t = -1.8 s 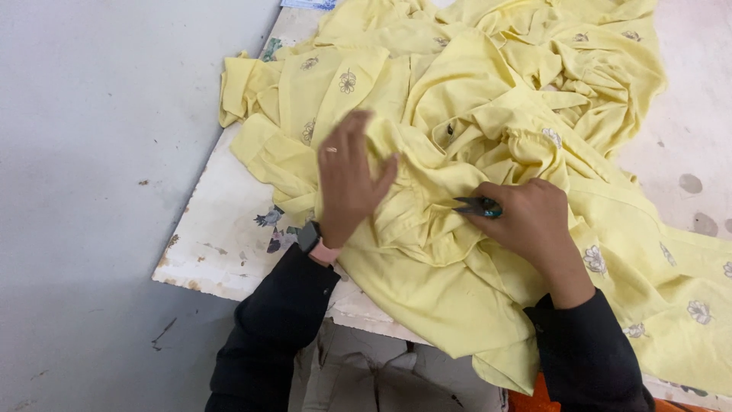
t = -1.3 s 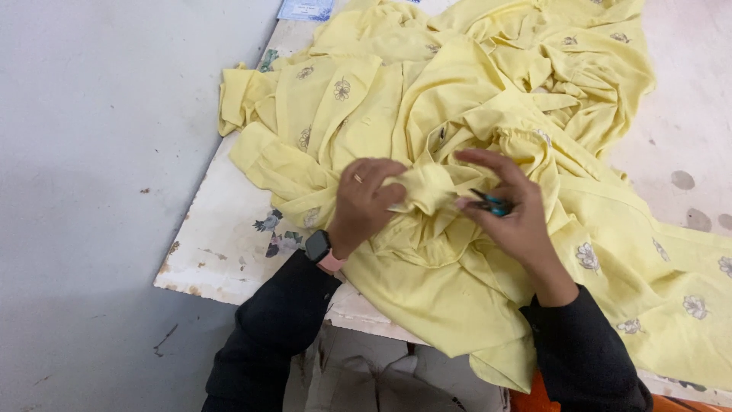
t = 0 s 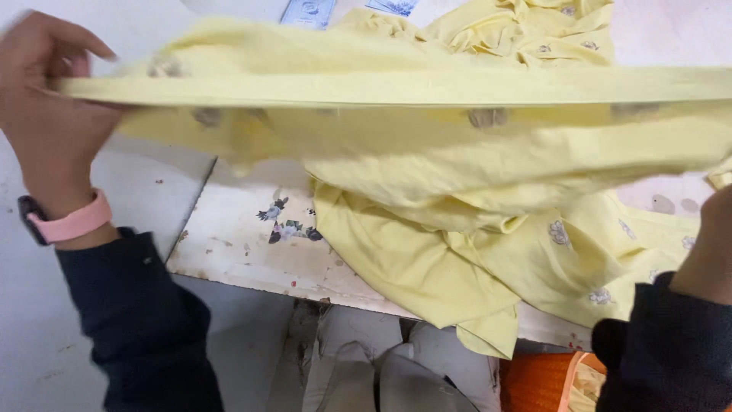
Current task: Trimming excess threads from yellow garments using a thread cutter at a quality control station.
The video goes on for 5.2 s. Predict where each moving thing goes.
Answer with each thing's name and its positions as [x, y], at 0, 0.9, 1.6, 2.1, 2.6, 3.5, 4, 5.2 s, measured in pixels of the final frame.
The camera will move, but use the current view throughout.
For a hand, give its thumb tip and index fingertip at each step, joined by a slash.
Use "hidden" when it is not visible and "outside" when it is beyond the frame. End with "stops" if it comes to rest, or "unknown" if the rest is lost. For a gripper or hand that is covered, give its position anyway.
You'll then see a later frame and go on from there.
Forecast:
yellow shirt with embroidered flowers: [423, 132] [456, 211] [457, 215] [457, 210] [450, 213] [449, 205] [461, 199] [459, 205]
teal and black thread cutter: hidden [479, 170] [446, 203] [476, 182] [467, 191] [492, 179] [524, 161] [465, 175]
left hand: [142, 74]/[106, 65] [451, 205]/[428, 174] [446, 212]/[429, 165] [445, 196]/[451, 179] [439, 189]/[449, 164] [419, 190]/[406, 159] [420, 167]/[417, 157] [411, 170]/[425, 160]
right hand: outside/[726, 103] [458, 163]/[463, 159] [436, 202]/[434, 190] [454, 171]/[460, 169] [445, 185]/[458, 189] [476, 172]/[481, 165] [517, 159]/[528, 140] [472, 171]/[467, 169]

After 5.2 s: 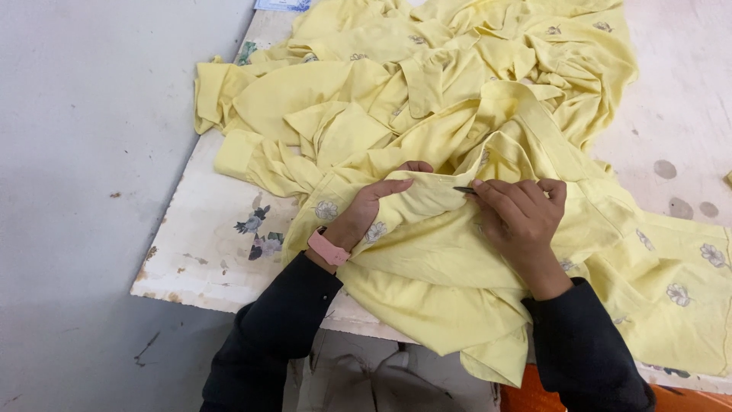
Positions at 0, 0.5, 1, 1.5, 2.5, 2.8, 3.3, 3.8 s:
yellow shirt with embroidered flowers: [463, 223] [468, 226] [458, 230] [457, 238] [448, 232] [448, 232] [444, 239] [458, 237]
teal and black thread cutter: [471, 191] [519, 188] [488, 218] [453, 251] [449, 201] [450, 201] [464, 209] [485, 215]
left hand: [407, 180]/[423, 167] [432, 209]/[411, 197] [446, 206]/[413, 197] [439, 212]/[415, 201] [435, 208]/[404, 194] [435, 204]/[404, 190] [441, 215]/[413, 200] [447, 205]/[417, 197]
right hand: [480, 186]/[474, 184] [504, 178]/[506, 172] [466, 221]/[477, 225] [458, 237]/[448, 221] [460, 202]/[454, 193] [459, 199]/[455, 190] [449, 213]/[460, 182] [477, 198]/[479, 183]

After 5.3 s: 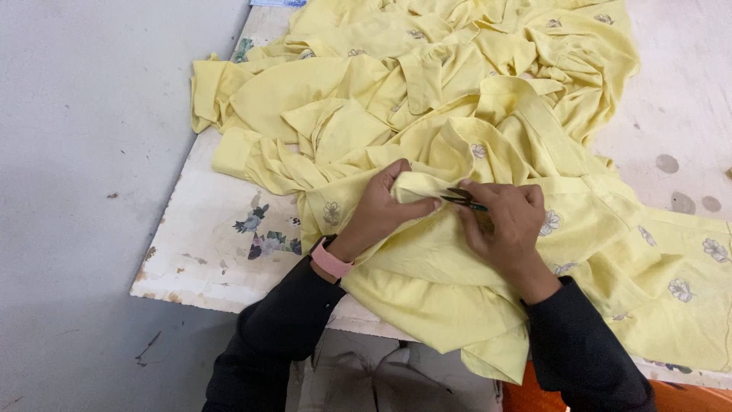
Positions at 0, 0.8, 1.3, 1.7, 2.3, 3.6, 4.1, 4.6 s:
yellow shirt with embroidered flowers: [452, 235] [471, 220] [454, 235] [452, 233] [452, 241] [472, 230] [483, 222] [480, 222]
teal and black thread cutter: [467, 200] [555, 176] [458, 194] [453, 195] [472, 205] [527, 193] [548, 186] [524, 190]
left hand: [442, 204]/[416, 191] [414, 165]/[401, 159] [445, 194]/[435, 182] [441, 202]/[435, 190] [433, 189]/[421, 199] [451, 226]/[454, 193] [441, 216]/[443, 179] [457, 197]/[435, 201]
right hand: [458, 200]/[463, 181] [528, 158]/[572, 147] [456, 197]/[460, 184] [456, 197]/[456, 187] [451, 205]/[463, 195] [499, 177]/[509, 179] [512, 163]/[523, 171] [492, 171]/[507, 173]

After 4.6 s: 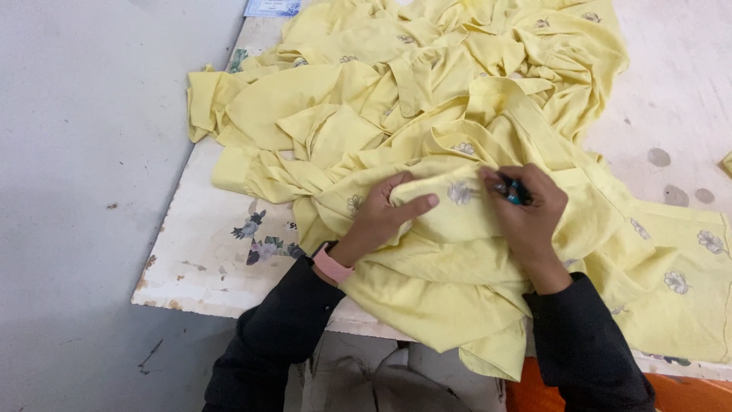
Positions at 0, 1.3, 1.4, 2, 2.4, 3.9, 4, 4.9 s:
yellow shirt with embroidered flowers: [469, 223] [454, 231] stops
teal and black thread cutter: [512, 190] [465, 194] [468, 195] [461, 193] [458, 193] [452, 199] [459, 195] [450, 200]
left hand: [444, 199]/[424, 204] [405, 180]/[395, 180] [403, 178]/[394, 179] [406, 184]/[399, 181] [402, 183]/[395, 179] [427, 202]/[396, 200] [426, 203]/[395, 198] [433, 210]/[401, 201]
right hand: [480, 172]/[495, 173] [453, 194]/[458, 180] [456, 194]/[463, 179] [461, 192]/[464, 183] [468, 193]/[466, 184] [451, 200]/[451, 187] [458, 194]/[458, 183] [457, 195]/[454, 194]

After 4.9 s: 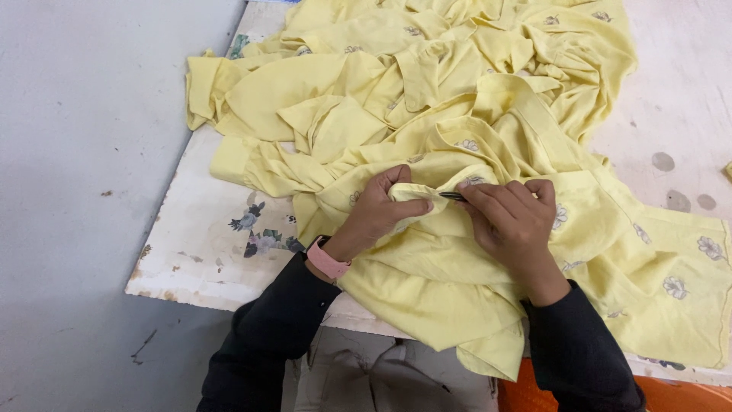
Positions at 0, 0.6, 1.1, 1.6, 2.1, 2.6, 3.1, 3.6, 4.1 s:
teal and black thread cutter: [456, 197] [470, 194] [461, 195] [487, 198] [509, 196] [472, 196] [461, 201] [466, 201] [446, 200]
left hand: [438, 206]/[406, 196] [437, 205]/[401, 191] [436, 211]/[406, 192] [437, 213]/[409, 199] [434, 200]/[395, 200] [432, 204]/[397, 199] [426, 212]/[394, 201] [423, 206]/[396, 195] [419, 204]/[391, 190]
right hand: [463, 192]/[461, 191] [465, 194]/[466, 180] [460, 193]/[464, 185] [469, 201]/[482, 178] [489, 182]/[497, 180] [462, 195]/[468, 181] [464, 196]/[465, 194] [466, 200]/[468, 191] [463, 200]/[455, 197]

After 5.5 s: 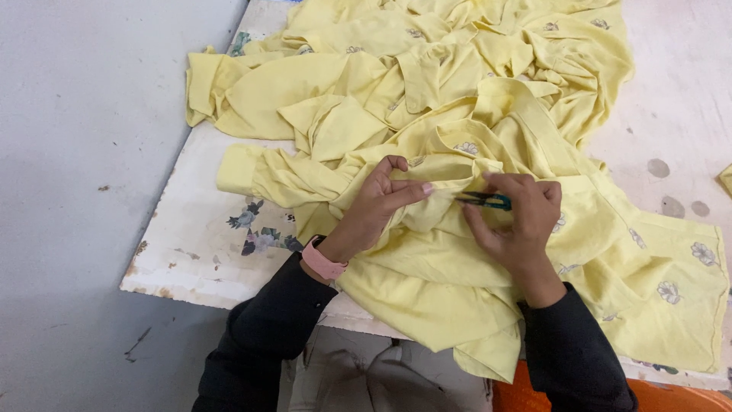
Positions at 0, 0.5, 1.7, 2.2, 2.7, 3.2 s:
teal and black thread cutter: [486, 200] [458, 201] [515, 201] [466, 202] [449, 200] [447, 201]
left hand: [425, 188]/[405, 167] [430, 202]/[413, 175] [416, 177]/[431, 189] [435, 200]/[407, 193] [434, 206]/[402, 200] [439, 207]/[406, 200]
right hand: [463, 199]/[482, 174] [462, 201]/[462, 191] [485, 183]/[500, 184] [466, 201]/[475, 189] [457, 199]/[457, 192] [470, 203]/[457, 200]

